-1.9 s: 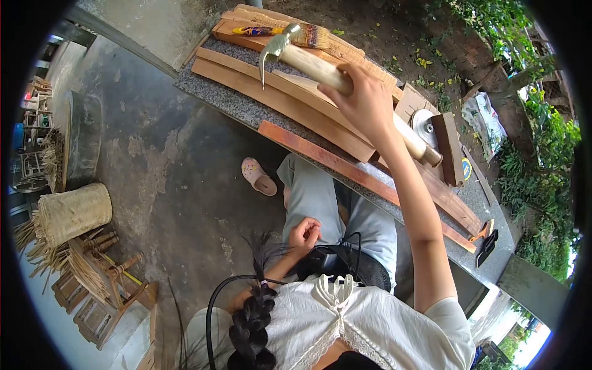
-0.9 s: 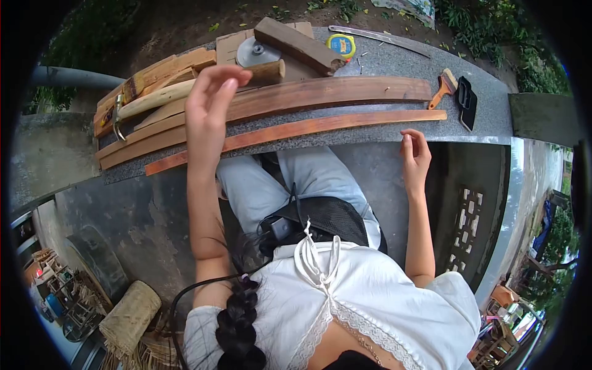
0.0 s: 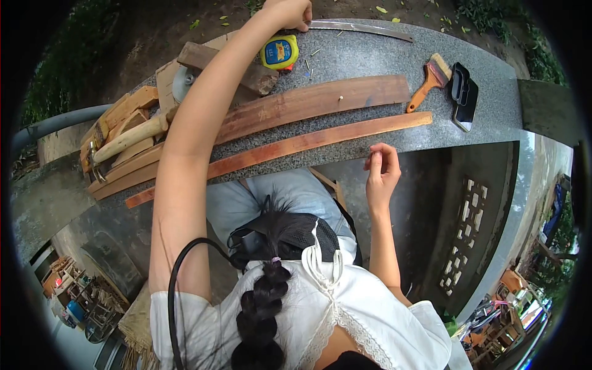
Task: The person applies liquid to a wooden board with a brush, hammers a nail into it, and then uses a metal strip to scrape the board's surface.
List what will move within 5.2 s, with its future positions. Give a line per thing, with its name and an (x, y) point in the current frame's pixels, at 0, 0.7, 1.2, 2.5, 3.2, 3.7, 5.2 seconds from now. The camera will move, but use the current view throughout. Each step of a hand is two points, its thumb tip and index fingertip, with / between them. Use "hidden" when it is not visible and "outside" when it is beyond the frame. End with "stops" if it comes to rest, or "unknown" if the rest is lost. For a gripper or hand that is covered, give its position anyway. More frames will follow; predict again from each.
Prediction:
long dark metal saw blade: (359, 28) (169, 125) (97, 212) (95, 220) (116, 196) (155, 176) (378, 120)
long narrow reddish wooden board: (276, 150) (276, 150) (276, 150) (276, 150) (276, 150) (276, 150) (256, 122)
small piece of sandpaper: hidden hidden (147, 147) (132, 160) (167, 214) (207, 218) (365, 198)
left hand: (302, 31)/(302, 21) (96, 98)/(93, 93) (134, 243)/(133, 242) (135, 246)/(134, 242) (144, 215)/(142, 204) (179, 206)/(182, 195) (334, 152)/(329, 131)
right hand: (375, 150)/(371, 148) (285, 152)/(280, 149) (163, 149)/(154, 145) (134, 149)/(130, 147) (179, 213)/(170, 198) (222, 201)/(211, 208) (355, 196)/(355, 196)

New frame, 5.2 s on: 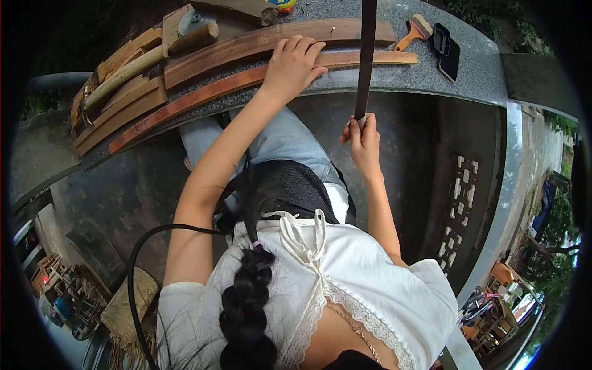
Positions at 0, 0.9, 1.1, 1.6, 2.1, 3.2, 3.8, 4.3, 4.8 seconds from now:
long dark metal saw blade: (367, 51) (370, 91) (374, 70) (372, 89) (371, 112) (377, 62) (367, 102) (371, 70) (371, 71)
long narrow reddish wooden board: (248, 79) (256, 84) (254, 86) (253, 87) (252, 88) (252, 94) stops
left hand: (328, 71)/(323, 51) (342, 86)/(334, 71) (342, 88)/(334, 74) (340, 88)/(332, 77) (338, 82)/(329, 73) (339, 95)/(330, 86) (332, 75)/(324, 63) (335, 92)/(331, 79) (335, 91)/(330, 78)
right hand: (350, 120)/(351, 121) (356, 135)/(359, 136) (358, 124)/(361, 126) (359, 133)/(361, 136) (364, 154)/(365, 158) (358, 126)/(361, 126) (358, 149)/(361, 148) (357, 126)/(359, 128) (354, 129)/(357, 127)

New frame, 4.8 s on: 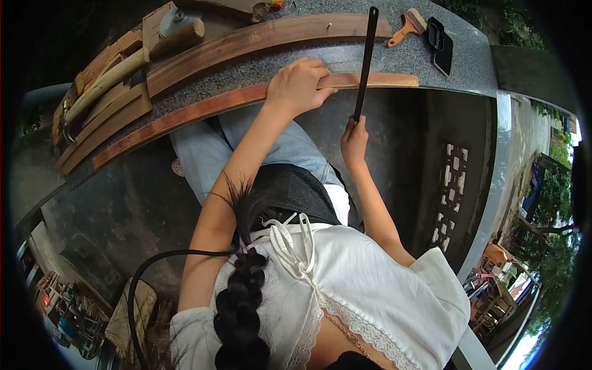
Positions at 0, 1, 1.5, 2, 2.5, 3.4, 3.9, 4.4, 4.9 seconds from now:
long dark metal saw blade: (365, 67) (366, 113) (365, 103) (369, 74) (371, 57) (367, 53) (363, 62) (361, 73) (362, 91)
right hand: (349, 126)/(351, 124) (353, 150)/(356, 150) (353, 147)/(355, 148) (352, 130)/(355, 131) (349, 116)/(353, 117) (351, 111)/(356, 113) (351, 123)/(354, 126) (350, 130)/(354, 131) (356, 132)/(360, 132)

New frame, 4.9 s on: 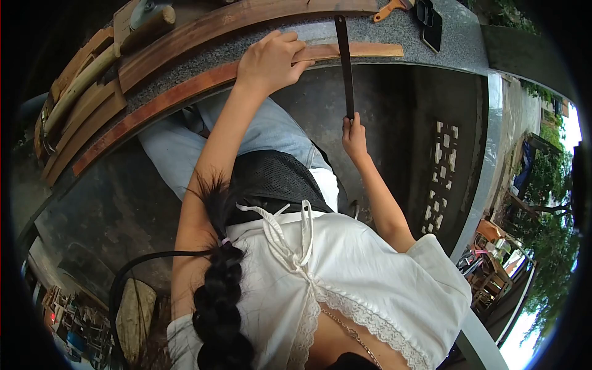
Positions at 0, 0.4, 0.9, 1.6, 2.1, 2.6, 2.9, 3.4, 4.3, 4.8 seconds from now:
long dark metal saw blade: (347, 68) (348, 77) (344, 37) (372, 49) (344, 55) (346, 71) (345, 44) (345, 77) (342, 54) (349, 32)
right hand: (342, 111)/(347, 111) (345, 121)/(349, 121) (338, 93)/(342, 98) (357, 107)/(358, 111) (342, 116)/(345, 116) (340, 116)/(343, 116) (334, 108)/(337, 109) (336, 120)/(340, 119) (332, 105)/(335, 106) (327, 86)/(330, 87)

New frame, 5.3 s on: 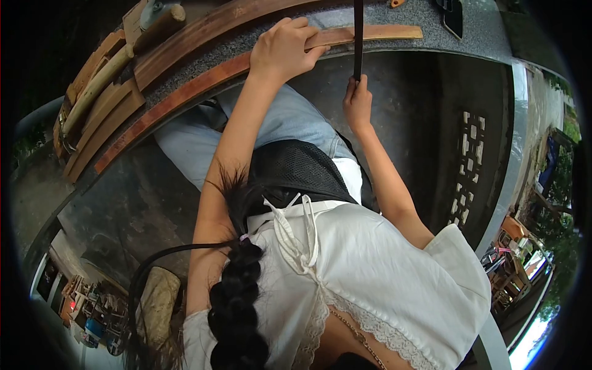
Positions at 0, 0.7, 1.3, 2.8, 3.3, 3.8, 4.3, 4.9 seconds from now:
long dark metal saw blade: (358, 28) (360, 56) (355, 47) (361, 17) (362, 20) (362, 62) (363, 64) (355, 32)
right hand: (351, 85)/(354, 84) (358, 106)/(362, 107) (350, 103)/(353, 101) (353, 76)/(355, 78) (351, 85)/(354, 87) (355, 106)/(358, 107) (357, 112)/(361, 113) (356, 96)/(358, 97)

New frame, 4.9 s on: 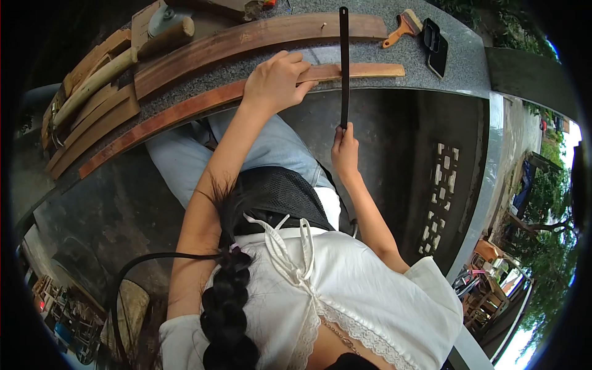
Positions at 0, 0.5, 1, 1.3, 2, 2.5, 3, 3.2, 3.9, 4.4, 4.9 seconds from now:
long dark metal saw blade: (345, 69) (353, 48) (348, 67) (353, 47) (348, 95) (353, 70) (350, 65) (346, 100) (354, 54) (347, 61) (345, 64)
left hand: (312, 83)/(307, 67) (314, 91)/(310, 75) (314, 89)/(307, 79) (315, 94)/(311, 79) (314, 91)/(310, 77) (316, 89)/(309, 77) (314, 86)/(310, 71) (315, 85)/(308, 75) (316, 87)/(309, 72) (314, 80)/(301, 70) (315, 82)/(303, 66)
right hand: (339, 130)/(341, 131) (336, 115)/(340, 115) (338, 128)/(341, 128) (338, 110)/(341, 111) (338, 141)/(341, 141) (337, 127)/(340, 128) (334, 125)/(335, 124) (333, 144)/(336, 143) (335, 115)/(338, 117) (337, 116)/(335, 123) (344, 118)/(340, 128)

